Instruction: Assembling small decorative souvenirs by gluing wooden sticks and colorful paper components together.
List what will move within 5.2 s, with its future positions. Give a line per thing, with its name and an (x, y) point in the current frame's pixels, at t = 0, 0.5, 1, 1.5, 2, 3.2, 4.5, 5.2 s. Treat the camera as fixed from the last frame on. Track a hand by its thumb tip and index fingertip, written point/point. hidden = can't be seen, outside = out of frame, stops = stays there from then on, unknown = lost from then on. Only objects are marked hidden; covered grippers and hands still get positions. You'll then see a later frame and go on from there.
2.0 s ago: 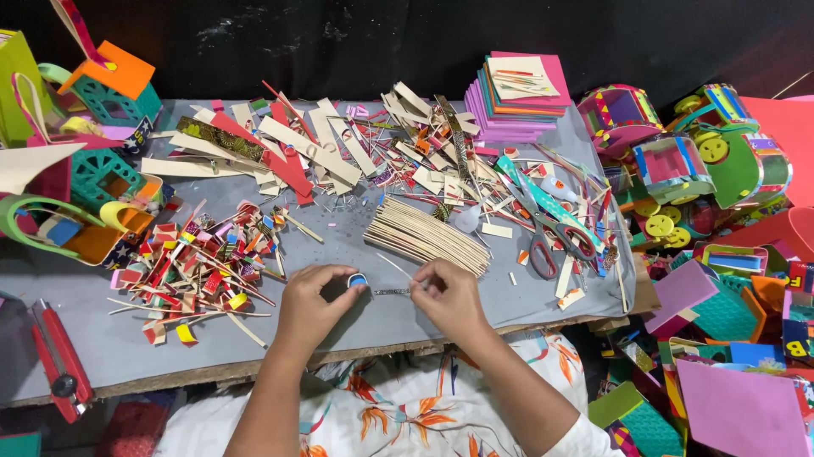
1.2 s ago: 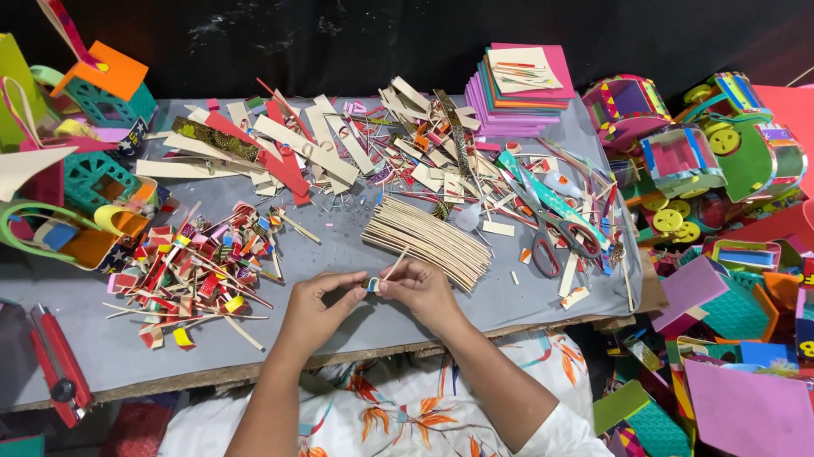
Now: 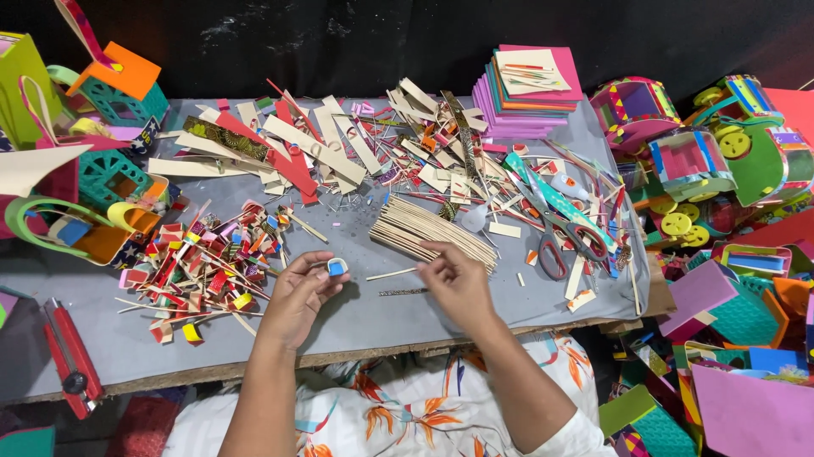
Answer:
small blue and cream craft piece: (337, 268) (336, 267) (344, 265) (353, 268) (358, 275) (360, 279) (361, 281) (356, 272)
white glue bottle: (474, 218) (474, 218) (493, 213) (449, 255) (449, 256) (444, 263) (442, 266) (465, 251)
left hand: (329, 274)/(331, 256) (332, 278)/(331, 258) (337, 275)/(337, 255) (345, 277)/(345, 260) (352, 282)/(354, 266) (357, 285)/(358, 270) (353, 282)/(358, 269) (347, 278)/(350, 264)
right hand: (419, 269)/(419, 247) (492, 228)/(513, 204) (488, 215)/(486, 206) (441, 259)/(443, 250) (443, 257)/(442, 253) (437, 264)/(437, 262) (434, 268)/(435, 264) (455, 253)/(468, 243)

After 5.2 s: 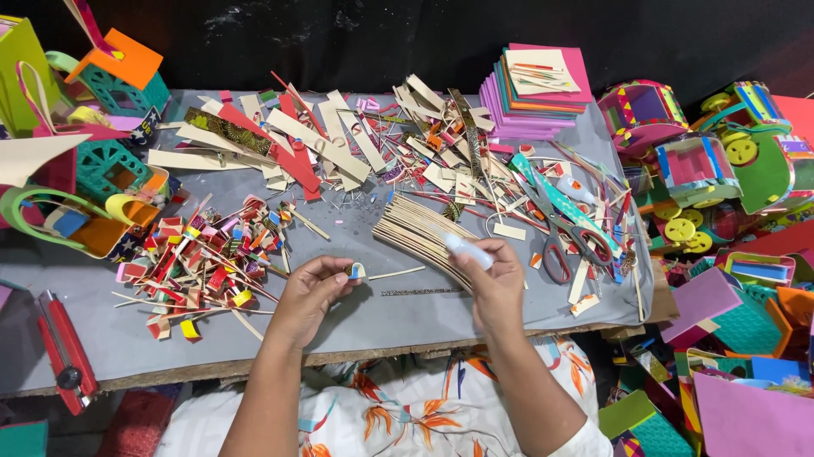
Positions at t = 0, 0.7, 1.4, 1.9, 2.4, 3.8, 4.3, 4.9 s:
thin cream strip: (396, 273) (396, 273) (396, 273) (397, 268) (406, 257) (400, 266) stops
white glue bottle: (469, 253) (481, 215) stops
left hand: (349, 277)/(352, 262) (347, 276)/(350, 263) (344, 273)/(346, 258) (343, 273)/(344, 258) (358, 283)/(360, 265) (364, 291)/(363, 270) stops
right hand: (459, 254)/(472, 245) (481, 230)/(498, 195) (423, 282)/(418, 276) (414, 271)/(414, 267) (396, 260)/(398, 253) (380, 269)/(384, 263) (375, 273)/(383, 267) (375, 275)/(382, 270)

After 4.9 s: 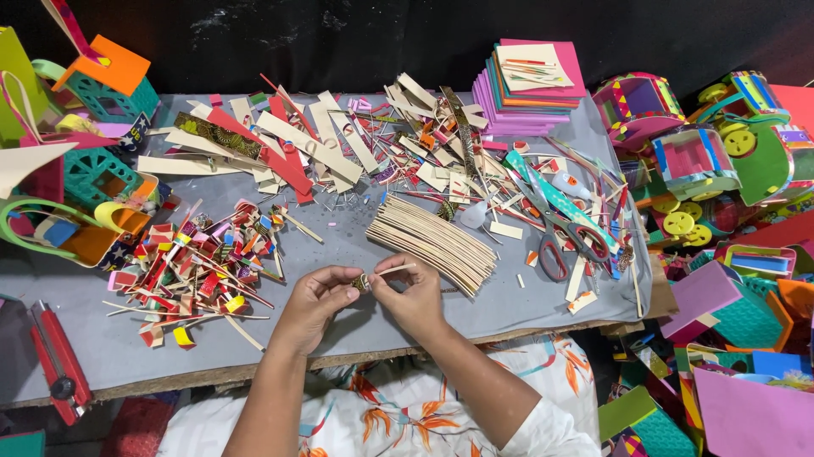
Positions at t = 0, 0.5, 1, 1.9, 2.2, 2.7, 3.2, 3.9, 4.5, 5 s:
small blue and cream craft piece: (362, 283) (362, 283) (363, 279) (364, 281) (364, 281) (365, 282) (362, 276) (365, 277) (345, 226) (349, 231)
thin cream strip: (392, 269) (391, 270) (389, 262) (388, 264) (391, 263) (390, 263) (389, 255) (388, 257) (366, 209) (368, 210)
left hand: (359, 294)/(357, 275) (359, 294)/(357, 274) (360, 293)/(359, 270) (360, 294)/(356, 266) (362, 296)/(357, 266) (364, 297)/(359, 267) (356, 281)/(357, 262) (366, 290)/(361, 264) (347, 235)/(341, 216) (348, 245)/(343, 223)
right hand: (369, 277)/(376, 271) (368, 278)/(374, 272) (370, 274)/(377, 266) (369, 276)/(374, 274) (368, 277)/(370, 273) (368, 279)/(370, 276) (379, 272)/(375, 275) (368, 275)/(372, 275) (352, 223)/(347, 219) (355, 229)/(355, 224)

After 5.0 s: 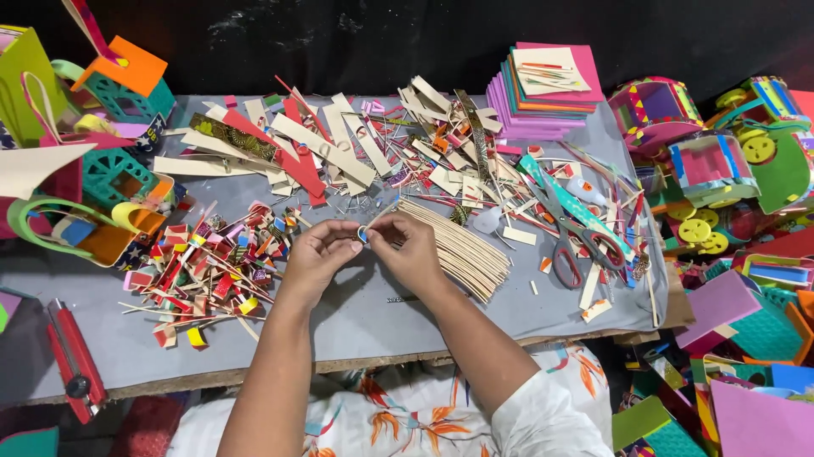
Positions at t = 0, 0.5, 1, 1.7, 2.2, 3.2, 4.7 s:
thin cream strip: (382, 213) (383, 215) (380, 218) (367, 260) (343, 230) hidden hidden
bundle of thin cream strips: (455, 249) (455, 249) (455, 249) (444, 242) (440, 234) (446, 231) (448, 232)
left hand: (361, 248)/(357, 226) (363, 249)/(360, 226) (368, 250)/(361, 224) (352, 243)/(358, 230) (348, 243)/(348, 238) (251, 246)/(251, 228) (363, 245)/(373, 237)
right hand: (369, 233)/(369, 227) (369, 235)/(370, 231) (367, 233)/(367, 231) (415, 251)/(417, 197) (394, 228)/(401, 196) (386, 235)/(388, 227) (380, 247)/(374, 232)

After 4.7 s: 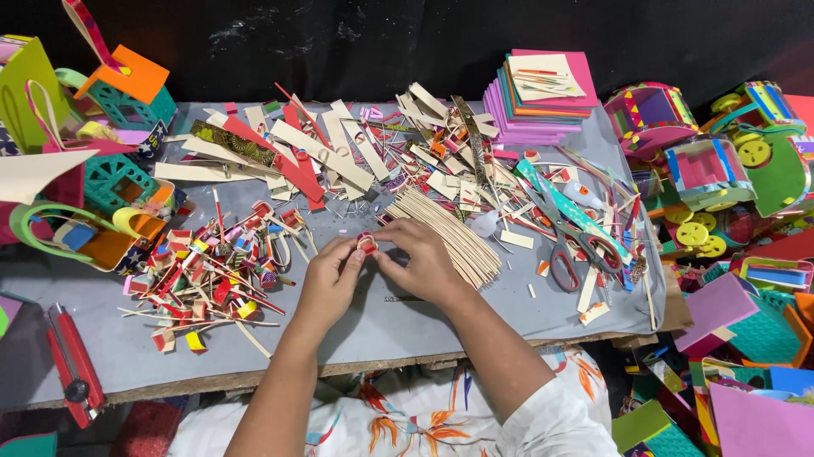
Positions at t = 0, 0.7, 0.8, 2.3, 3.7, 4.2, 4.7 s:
narrow strip with dark patterned side and cream back: (407, 298) (407, 298) (407, 298) (407, 298) (414, 301) (419, 284) (371, 270)
small red craft piece with cream loop: (368, 244) (364, 219) stops
wide cream strip: hidden hidden hidden hidden (352, 256) (378, 282) (378, 282)
left hand: (361, 249)/(370, 241) (357, 257)/(356, 226) (363, 259)/(366, 229) (360, 259)/(365, 249) (340, 246)/(341, 236) (368, 252)/(351, 225) (357, 253)/(361, 263)
right hand: (378, 251)/(372, 236) (416, 224)/(411, 220) (414, 231)/(414, 228) (433, 254)/(431, 254) (423, 302)/(420, 299) (419, 278)/(416, 258) (398, 281)/(393, 272)

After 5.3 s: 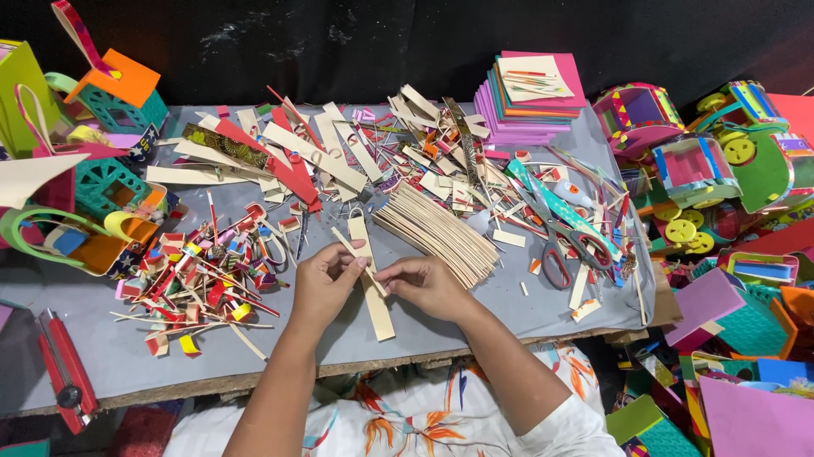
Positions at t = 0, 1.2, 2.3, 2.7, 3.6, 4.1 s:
narrow strip with dark patterned side and cream back: (359, 261) (359, 259) (405, 244) (405, 257) (383, 239) (379, 236)
scissors with red and grey handles: (560, 236) (560, 236) (560, 236) (560, 236) (561, 237) (608, 215)
left hand: (359, 260)/(361, 246) (367, 266)/(366, 242) (389, 285)/(381, 251) (382, 276)/(386, 267) (356, 261)/(357, 256) (354, 258)/(357, 255)
right hand: (390, 286)/(378, 278) (382, 287)/(383, 281) (393, 268)/(395, 265) (385, 275)/(387, 262) (580, 257)/(586, 252) (610, 241)/(602, 226)

